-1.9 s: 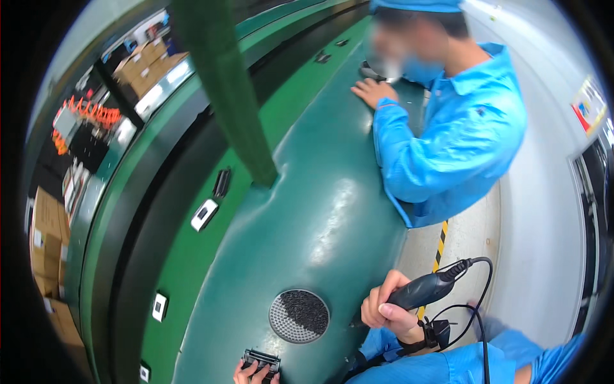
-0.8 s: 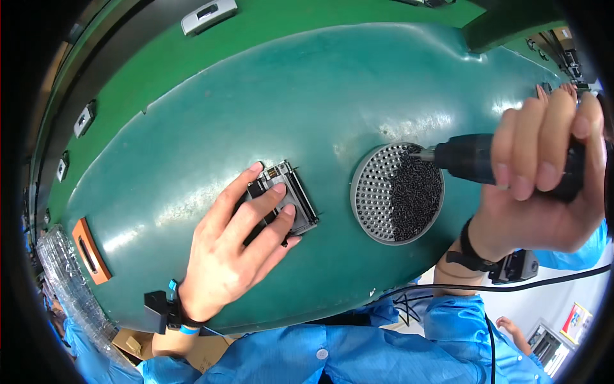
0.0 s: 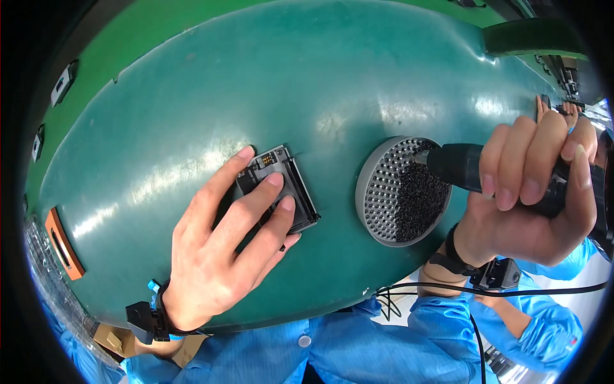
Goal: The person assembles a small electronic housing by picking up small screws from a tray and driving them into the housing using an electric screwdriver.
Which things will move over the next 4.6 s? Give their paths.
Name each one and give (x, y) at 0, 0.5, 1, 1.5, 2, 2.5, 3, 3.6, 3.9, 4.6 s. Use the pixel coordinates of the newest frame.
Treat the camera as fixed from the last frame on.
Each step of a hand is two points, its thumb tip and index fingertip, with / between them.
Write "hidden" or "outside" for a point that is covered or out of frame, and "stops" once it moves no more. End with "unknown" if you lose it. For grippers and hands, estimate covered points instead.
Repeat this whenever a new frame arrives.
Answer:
black electric screwdriver: (513, 178) (540, 213) (434, 255) (406, 261) (409, 263) (488, 246) (482, 256) (419, 280) (381, 273) (346, 304)
small grey electronic housing: (276, 192) (255, 212) (253, 211) (249, 215) (256, 215) (270, 210) (263, 221) (246, 245) stops
left hand: (276, 239)/(278, 207) (279, 232)/(286, 203) (290, 222)/(294, 205) (290, 224)/(293, 206) (290, 227)/(296, 204) (273, 235)/(282, 203) (269, 234)/(272, 207) (271, 231)/(280, 199) (274, 226)/(285, 190) (275, 222)/(287, 188)

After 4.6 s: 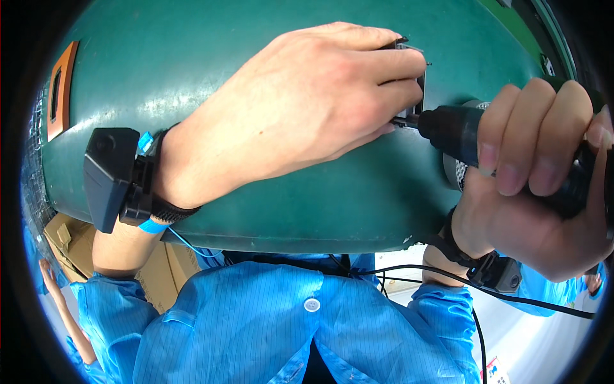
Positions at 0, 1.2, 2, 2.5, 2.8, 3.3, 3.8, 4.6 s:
black electric screwdriver: (508, 154) (577, 178) (577, 202) (551, 135) (538, 118) (540, 119) (542, 120) (571, 126)
small grey electronic housing: hidden outside (353, 38) (362, 100) (365, 100) (371, 98) (380, 103) (395, 111)
right hand: (594, 154)/(578, 146) (593, 162)/(584, 167) (600, 191)/(592, 189) (593, 157)/(589, 138) (586, 137)/(580, 117) (586, 132)/(577, 115) (588, 131)/(580, 115) unknown

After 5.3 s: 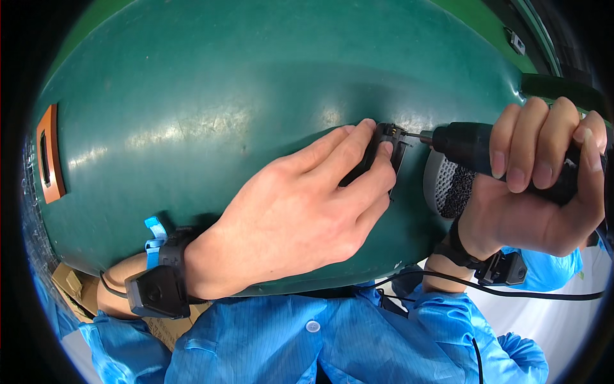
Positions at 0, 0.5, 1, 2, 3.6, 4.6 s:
black electric screwdriver: (513, 156) (498, 149) (564, 195) (546, 169) (494, 126) (532, 180)
small grey electronic housing: (386, 158) (382, 157) (384, 155) (379, 147) (386, 130) (364, 141)
left hand: (350, 196)/(367, 172) (349, 193)/(365, 171) (344, 200)/(378, 160) (342, 189)/(373, 152) (354, 174)/(368, 148) (328, 186)/(364, 145)
right hand: (590, 151)/(586, 152) (583, 142)/(554, 136) unknown

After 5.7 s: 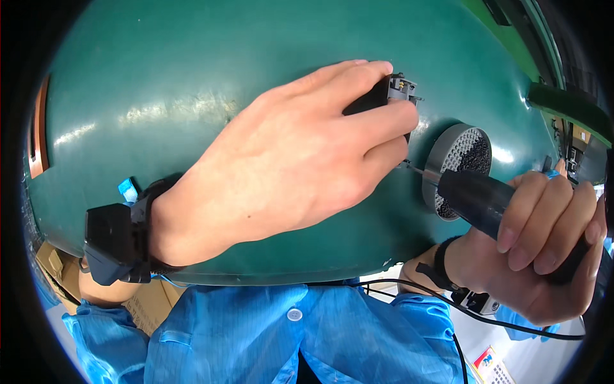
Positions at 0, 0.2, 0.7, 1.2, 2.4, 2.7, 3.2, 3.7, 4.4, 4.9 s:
black electric screwdriver: (518, 219) (513, 211) (512, 209) (505, 208) (515, 228) (517, 229) (513, 219) (498, 209) (536, 220) (527, 213)
small grey electronic housing: (398, 115) (400, 117) (400, 115) (403, 115) (402, 119) (403, 120) (405, 116) (406, 116) (384, 124) (385, 126)
left hand: (343, 166)/(383, 133) (347, 166)/(384, 134) (352, 164)/(375, 139) (361, 165)/(370, 143) (366, 168)/(382, 142) (363, 174)/(382, 143) (361, 164)/(376, 143) (362, 163)/(373, 146) (336, 168)/(382, 135) (338, 172)/(379, 134)
right hand: (592, 261)/(589, 224) (583, 251)/(579, 213) (585, 249)/(587, 215) (585, 244)/(590, 209) (576, 279)/(591, 254) (579, 282)/(592, 255) (583, 271)/(590, 242) (576, 272)/(576, 238) (588, 253)/(585, 235) (582, 244)/(582, 222)

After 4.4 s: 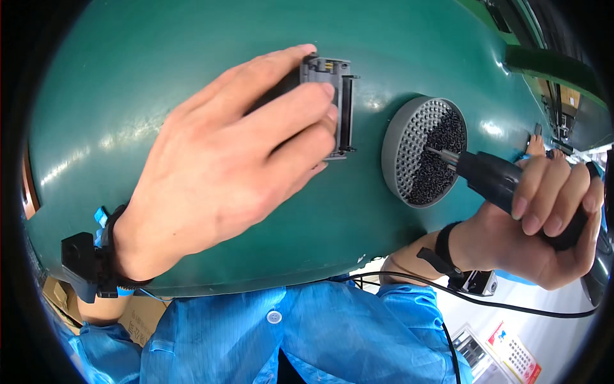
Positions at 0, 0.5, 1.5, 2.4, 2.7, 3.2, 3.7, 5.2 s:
black electric screwdriver: (528, 194) (514, 187) (529, 228) hidden hidden hidden hidden (516, 206)
small grey electronic housing: (327, 108) (329, 109) (348, 91) (372, 77) (371, 76) (371, 76) (371, 75) (339, 49)
left hand: (287, 163)/(322, 120) (288, 167)/(319, 119) (324, 185)/(363, 140) (336, 127)/(349, 95) (328, 132)/(342, 96) (322, 143)/(339, 101) (315, 151)/(332, 104) (374, 189)/(389, 163)
right hand: (594, 232)/(589, 210) (586, 220)/(584, 195) (584, 284)/(588, 251) unknown

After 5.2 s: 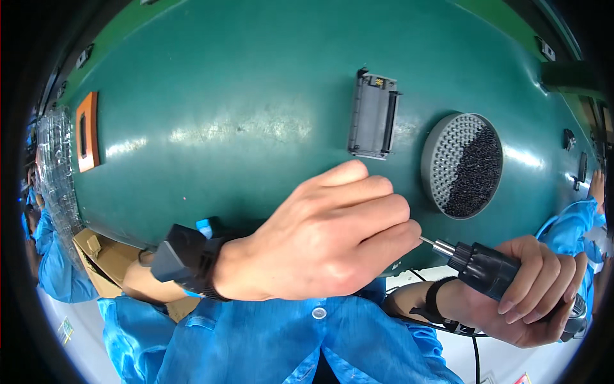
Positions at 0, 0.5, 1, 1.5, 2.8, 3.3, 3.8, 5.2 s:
black electric screwdriver: (513, 283) (562, 286) (565, 287) (555, 276) (536, 245) (537, 329) (563, 277) (559, 190)
small grey electronic housing: (374, 115) (356, 127) outside hidden outside outside outside hidden
small grey electronic housing: hidden outside outside outside (459, 63) (438, 46) stops
small grey electronic housing: hidden hidden hidden hidden hidden outside (308, 126) (335, 148)
left hand: (387, 245)/(400, 229) (354, 175)/(386, 94) unknown
right hand: (565, 312)/(559, 302) (589, 290)/(581, 285) (575, 257)/(570, 249) (562, 248)/(562, 244) (568, 257)/(558, 247) (547, 355)/(556, 334) unknown

